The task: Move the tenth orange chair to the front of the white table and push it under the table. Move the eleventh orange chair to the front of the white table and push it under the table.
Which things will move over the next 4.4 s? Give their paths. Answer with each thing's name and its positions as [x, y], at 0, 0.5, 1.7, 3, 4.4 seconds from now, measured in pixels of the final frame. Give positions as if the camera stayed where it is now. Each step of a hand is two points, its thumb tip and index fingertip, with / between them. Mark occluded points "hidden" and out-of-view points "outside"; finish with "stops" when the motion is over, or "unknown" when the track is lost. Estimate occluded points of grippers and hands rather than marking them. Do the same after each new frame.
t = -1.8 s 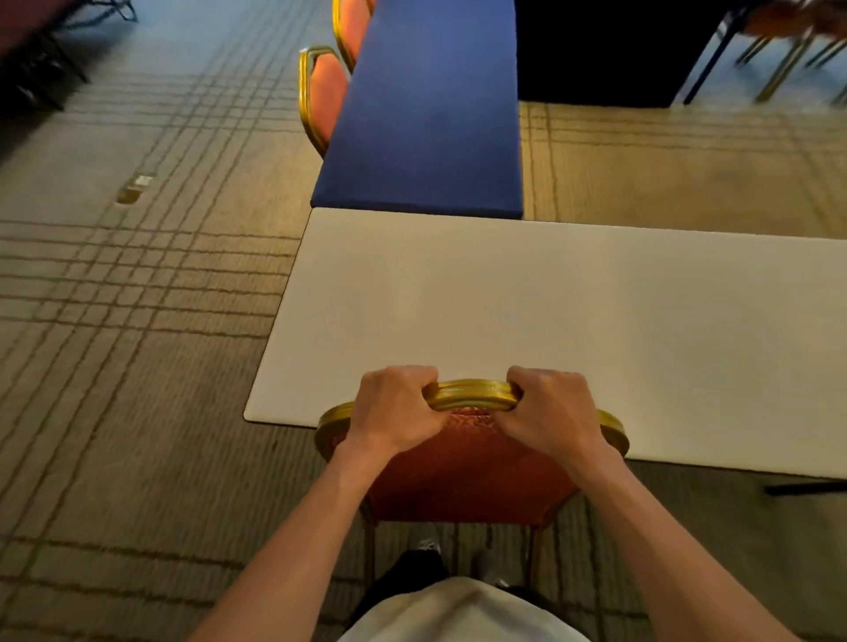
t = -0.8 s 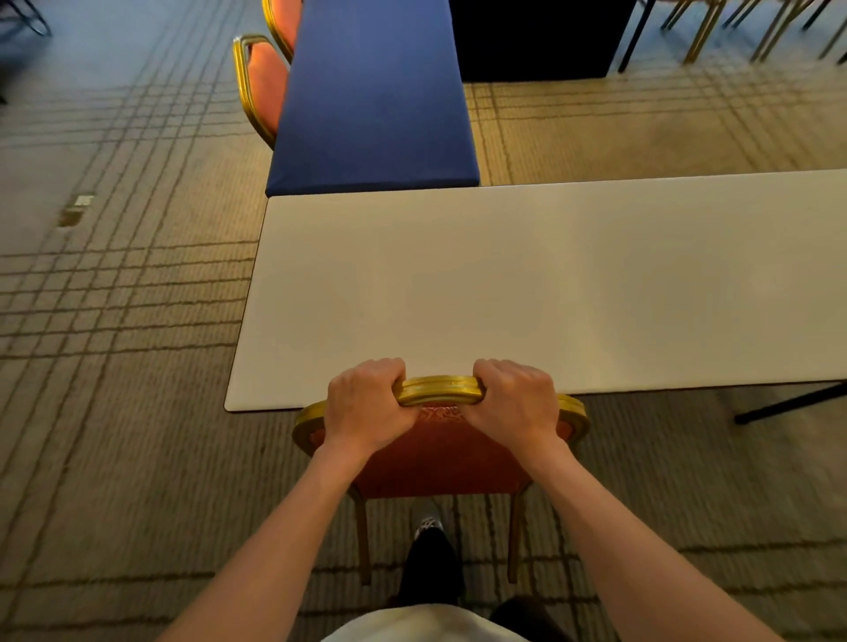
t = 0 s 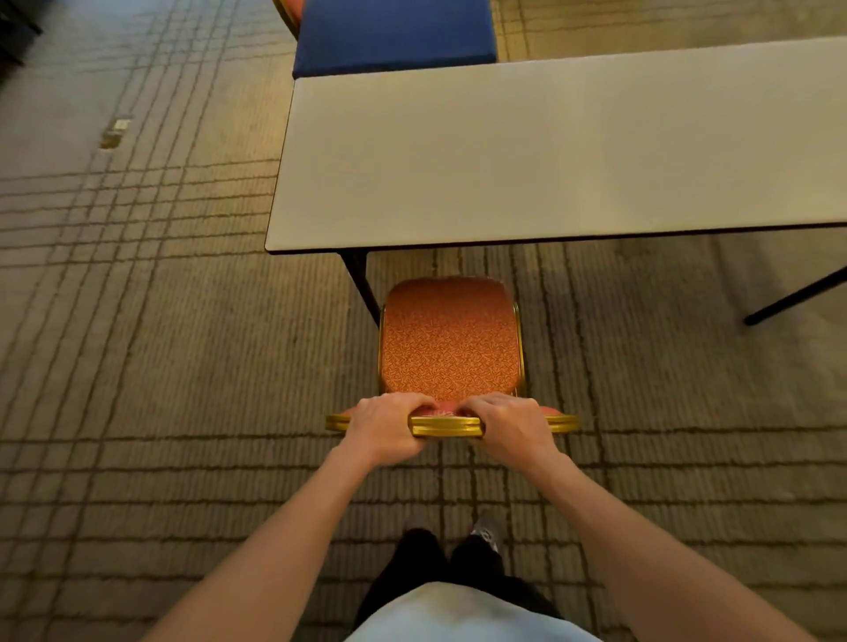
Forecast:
orange chair with gold frame: [451, 371] [428, 413] [442, 382] [440, 206] [685, 280]
left hand: [435, 430]/[440, 401] [422, 455]/[426, 430] [417, 409]/[421, 408] [416, 222]/[423, 226] outside
right hand: [457, 425]/[458, 408] [460, 450]/[461, 420] [481, 407]/[480, 405] [472, 222]/[469, 221] outside

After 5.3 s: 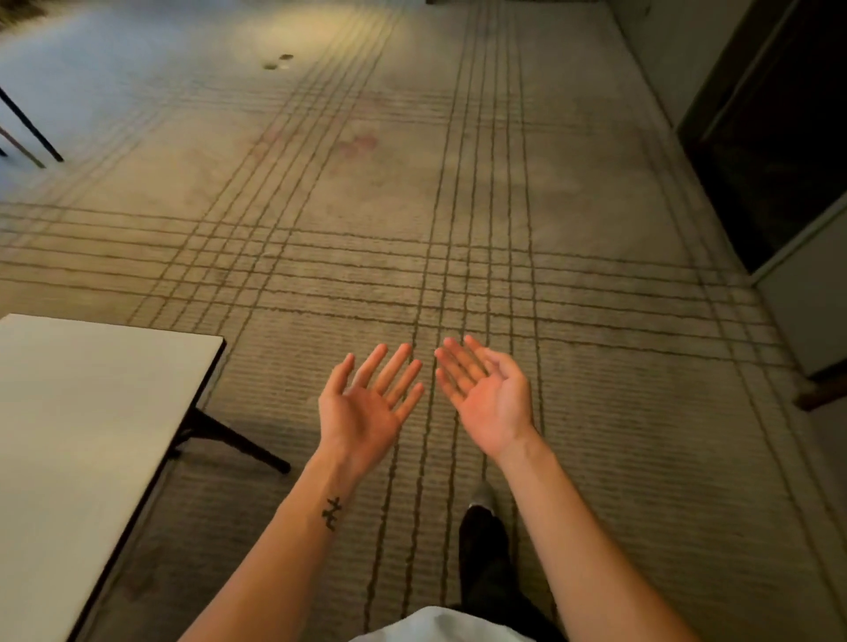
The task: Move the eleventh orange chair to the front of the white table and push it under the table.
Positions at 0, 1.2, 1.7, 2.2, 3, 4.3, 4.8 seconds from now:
left hand: [365, 357]/[391, 350] [321, 66]/[337, 74] [293, 18]/[310, 28] [246, 7]/[262, 14] outside outside outside
right hand: [480, 353]/[461, 341] [382, 65]/[372, 69] [344, 17]/[335, 22] outside/[290, 4] outside outside outside

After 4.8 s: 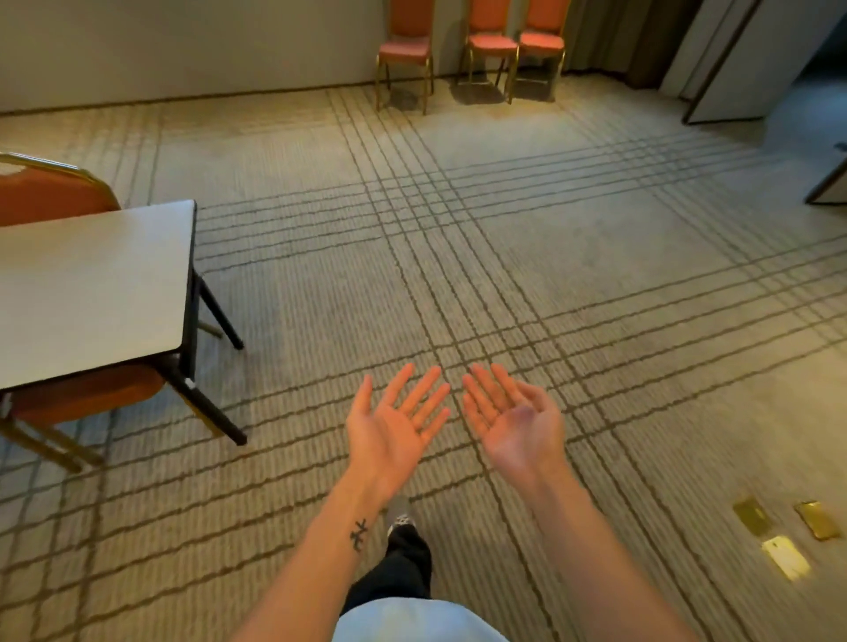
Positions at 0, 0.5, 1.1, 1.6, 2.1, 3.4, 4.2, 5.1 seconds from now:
left hand: [376, 377]/[414, 374] [407, 177]/[436, 186] [414, 86]/[435, 96] [382, 28]/[400, 37] outside/[393, 9] outside outside outside
right hand: [508, 385]/[485, 372] [490, 196]/[474, 197] [478, 92]/[465, 95] [437, 33]/[428, 38] [422, 3]/[414, 10] outside outside outside

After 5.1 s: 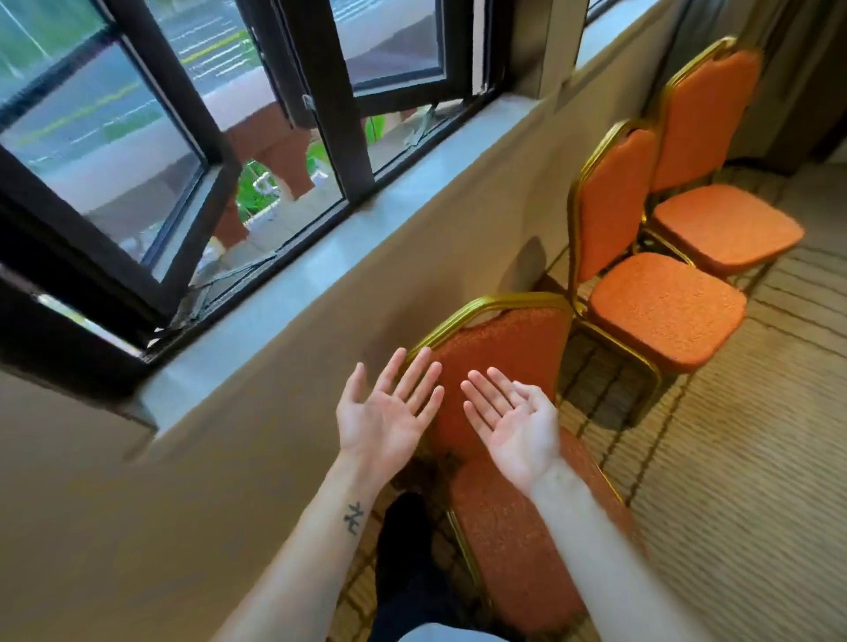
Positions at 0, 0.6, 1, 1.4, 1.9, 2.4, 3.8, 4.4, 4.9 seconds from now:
orange chair with gold frame: [513, 450] [513, 450] [513, 450] [520, 466] [544, 531] [569, 581] outside outside outside
left hand: [370, 366]/[406, 359] [447, 255]/[468, 269] [466, 261]/[484, 280] [490, 273]/[510, 295] [578, 372]/[606, 386] [687, 550]/[722, 600] outside outside outside
right hand: [511, 386]/[486, 371] [492, 319]/[485, 313] [489, 307]/[485, 302] [491, 327]/[492, 313] [551, 408]/[561, 408] [660, 546]/[689, 574] outside outside outside

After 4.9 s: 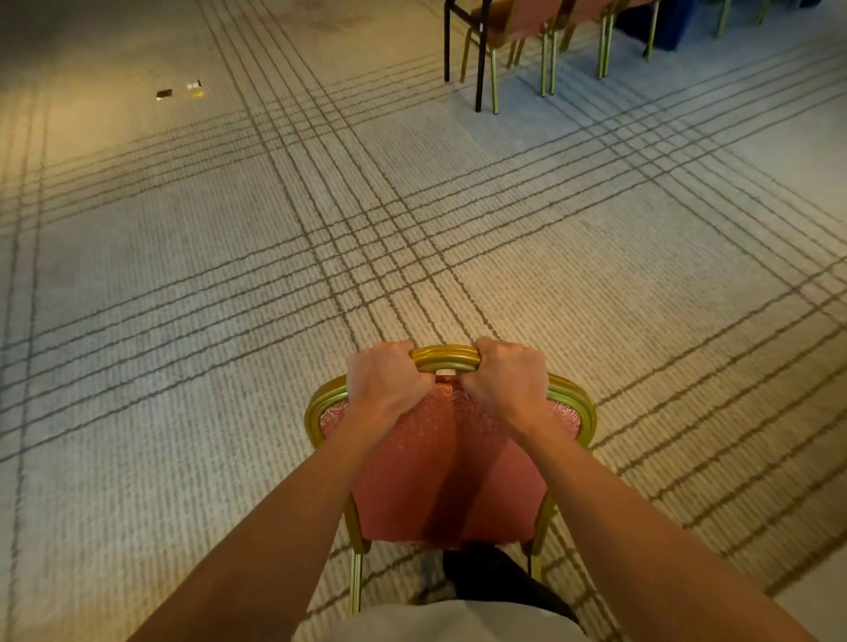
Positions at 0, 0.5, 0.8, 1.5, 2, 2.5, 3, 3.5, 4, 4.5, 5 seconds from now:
orange chair with gold frame: [450, 457] [446, 341] [422, 256] [385, 111] [376, 45] [361, 3] outside outside outside outside outside
left hand: [425, 368]/[411, 371] [423, 253]/[409, 261] [403, 185]/[387, 187] [370, 30]/[357, 36] outside outside outside outside outside outside outside
right hand: [463, 364]/[481, 363] [454, 259]/[473, 254] [428, 187]/[444, 185] [391, 29]/[404, 35] outside outside outside outside outside outside outside

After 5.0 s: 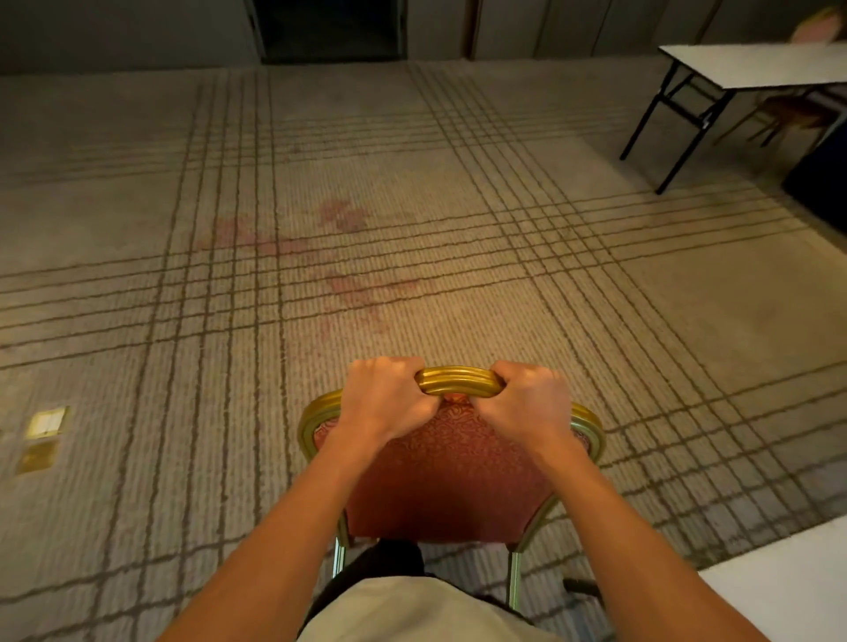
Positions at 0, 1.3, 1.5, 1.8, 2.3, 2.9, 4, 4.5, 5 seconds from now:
orange chair with gold frame: [446, 469] [473, 138] [475, 113] [485, 80] [512, 48] [515, 22] outside outside outside
left hand: [432, 393]/[408, 394] [465, 115]/[454, 116] [472, 89]/[461, 90] [482, 60]/[472, 57] [511, 27]/[503, 25] [516, 3]/[510, 3] outside outside outside
right hand: [474, 388]/[500, 394] [487, 110]/[498, 119] [490, 89]/[501, 97] [499, 57]/[509, 66] [524, 33]/[532, 35] [526, 10]/[534, 9] outside outside outside

